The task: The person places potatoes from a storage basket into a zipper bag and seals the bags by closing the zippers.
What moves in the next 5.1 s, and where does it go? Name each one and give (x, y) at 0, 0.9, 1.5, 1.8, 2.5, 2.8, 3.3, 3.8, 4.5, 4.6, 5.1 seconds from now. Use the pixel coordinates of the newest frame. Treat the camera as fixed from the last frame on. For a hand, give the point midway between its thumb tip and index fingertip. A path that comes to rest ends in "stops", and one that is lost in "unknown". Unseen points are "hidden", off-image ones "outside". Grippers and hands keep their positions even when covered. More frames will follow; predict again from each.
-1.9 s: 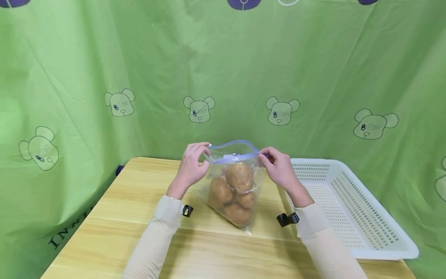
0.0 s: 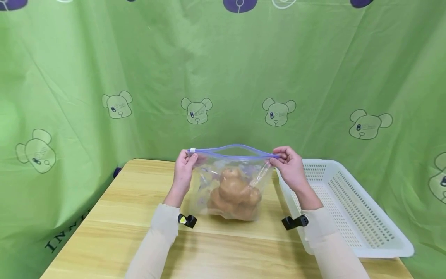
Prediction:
clear zipper bag of potatoes: (232, 184) (234, 185) (234, 186) (233, 187) (231, 190) stops
left hand: (208, 154) (210, 158) (210, 156) (211, 156) (213, 156) (213, 157) (213, 159) (213, 159) (211, 159) (211, 159) (214, 161)
right hand: (281, 156) (284, 154) (253, 158) (237, 158) (220, 157) (217, 159) (218, 161) (218, 161) (224, 161) stops

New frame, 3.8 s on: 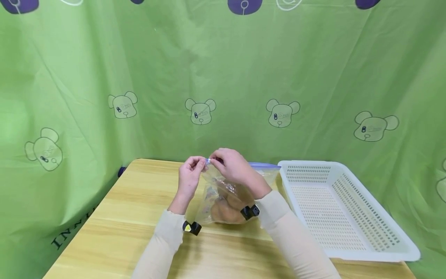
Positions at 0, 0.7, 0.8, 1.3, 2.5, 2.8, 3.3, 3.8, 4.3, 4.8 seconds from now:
left hand: (217, 159) (214, 160) (215, 159) (218, 161) (213, 161) (211, 161) (208, 162) (204, 164) (204, 156) unknown
right hand: (221, 161) (227, 161) (227, 161) (226, 163) (255, 165) (264, 166) (277, 168) (287, 170) (280, 162) unknown

